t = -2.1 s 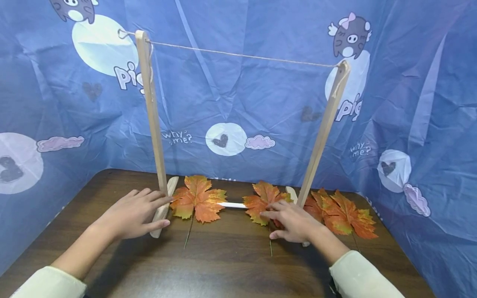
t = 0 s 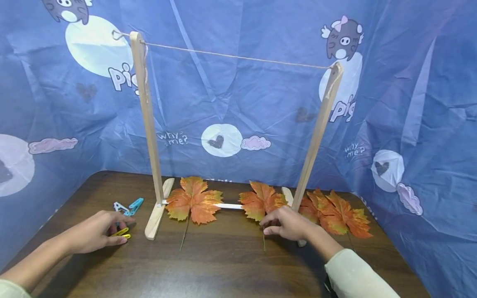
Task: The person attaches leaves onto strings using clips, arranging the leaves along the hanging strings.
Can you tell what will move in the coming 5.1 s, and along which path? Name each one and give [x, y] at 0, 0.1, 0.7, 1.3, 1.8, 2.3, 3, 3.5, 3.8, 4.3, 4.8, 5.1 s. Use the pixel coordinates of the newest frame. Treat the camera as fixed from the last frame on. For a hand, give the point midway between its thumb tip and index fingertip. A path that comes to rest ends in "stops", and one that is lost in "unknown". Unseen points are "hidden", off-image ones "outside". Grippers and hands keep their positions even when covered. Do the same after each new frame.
orange maple leaf: [261, 201] [261, 199] [260, 188] [266, 184] [272, 182] [257, 178] [270, 164] [273, 153] [274, 148] [274, 144] stops
yellow clothespin: [122, 233] [123, 233] [128, 228] [145, 216] [169, 203] [192, 177] [232, 121] [263, 79] [276, 56] [296, 40] [302, 49] [302, 55]
left hand: [137, 227] [137, 227] [139, 225] [155, 213] [175, 201] [198, 177] [235, 120] [265, 78] [278, 52] [295, 34] [301, 41] [300, 47]
right hand: [258, 225] [258, 223] [255, 208] [256, 188] [263, 167] [270, 155] [279, 132] [280, 117] [281, 109] [282, 103] stops

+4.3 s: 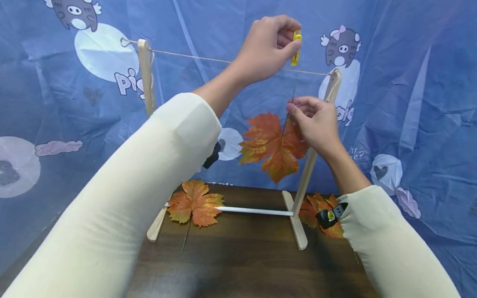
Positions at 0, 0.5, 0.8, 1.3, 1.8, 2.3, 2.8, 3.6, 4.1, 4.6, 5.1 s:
orange maple leaf: [275, 147] [277, 147] [278, 147] [279, 147] [279, 146] [280, 144] [282, 144] [282, 140] [282, 137] [280, 133] [290, 136]
yellow clothespin: [296, 48] [302, 56] [302, 62] [298, 56] [302, 58] [302, 67] [299, 69] [301, 74] stops
left hand: [295, 42] [301, 49] [300, 54] [296, 48] [300, 50] [301, 60] [299, 61] [300, 67] [299, 64] [286, 58] [249, 67]
right hand: [283, 108] [285, 109] [285, 109] [286, 109] [285, 107] [285, 105] [287, 102] [289, 98] [290, 99] [289, 102] [274, 116]

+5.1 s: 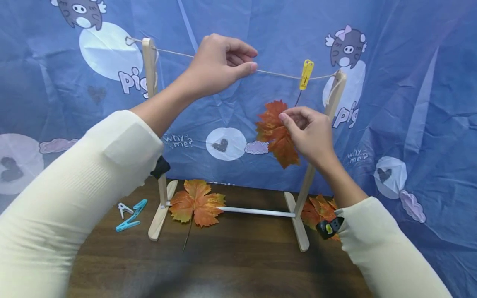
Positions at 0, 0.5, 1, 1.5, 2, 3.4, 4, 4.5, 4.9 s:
orange maple leaf: [197, 203] [197, 203] [197, 203] [197, 203] [197, 203] [197, 203] [202, 197] [211, 194] [217, 190]
blue clothespin: [127, 225] [127, 225] [127, 225] [127, 225] [127, 225] [128, 225] [129, 222] [131, 217] [133, 210]
left hand: [253, 67] [209, 97] [184, 127] [163, 156] [146, 184] [144, 213] [144, 214] [140, 213] [141, 204]
right hand: [277, 117] [252, 135] [230, 153] [215, 176] [202, 199] [185, 229] [186, 228] [190, 222] [195, 212]

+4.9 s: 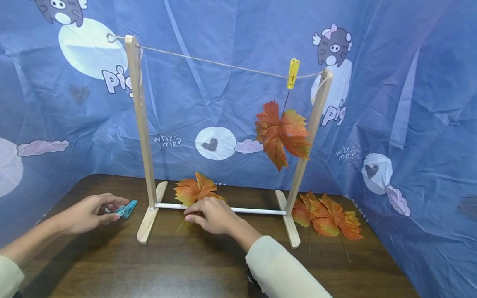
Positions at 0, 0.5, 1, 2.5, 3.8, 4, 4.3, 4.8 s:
orange maple leaf: [198, 191] [209, 178] [220, 180] [235, 156] [245, 144] stops
blue clothespin: [119, 213] [126, 207] [136, 196] [180, 147] [234, 53] [242, 49] [253, 50] [260, 64]
left hand: [129, 206] [132, 202] [144, 192] [185, 143] [237, 48] [246, 45] [255, 47] [262, 58]
right hand: [185, 213] [197, 192] [210, 169] [238, 128] [246, 108] stops

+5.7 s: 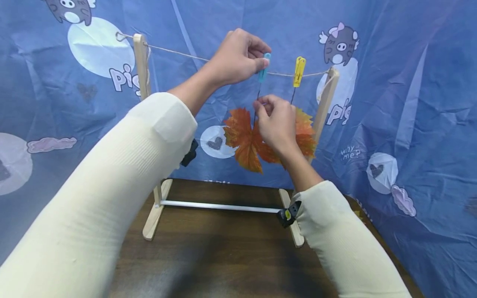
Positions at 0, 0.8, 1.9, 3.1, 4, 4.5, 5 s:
orange maple leaf: [250, 138] [255, 133] [255, 131] [259, 129] stops
left hand: [266, 60] [267, 60] [266, 62] [206, 100] [146, 158] [132, 186] [135, 203]
right hand: [251, 104] [254, 96] [257, 95] [291, 117] [332, 163] [337, 201] [335, 226]

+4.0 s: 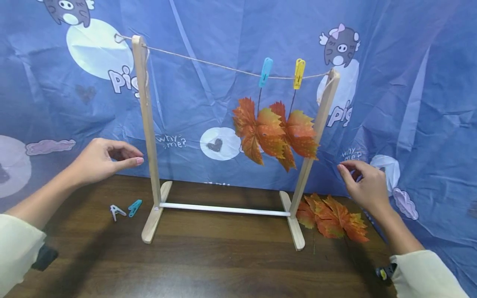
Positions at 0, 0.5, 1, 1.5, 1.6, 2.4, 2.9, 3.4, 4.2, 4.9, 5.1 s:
orange maple leaf: [341, 219] [341, 219] [341, 219] [333, 217] [332, 218] [336, 219] [336, 226] [339, 227] [331, 226] [307, 235] [299, 234]
left hand: [145, 160] [131, 189] [134, 206] [132, 209] [131, 209] [132, 206] [133, 207] [140, 202] [148, 203] [144, 204] [143, 201]
right hand: [333, 165] [338, 204] [337, 229] [328, 233] [328, 235] [320, 234] [315, 223] [308, 217] [296, 208] [281, 202] [276, 200]

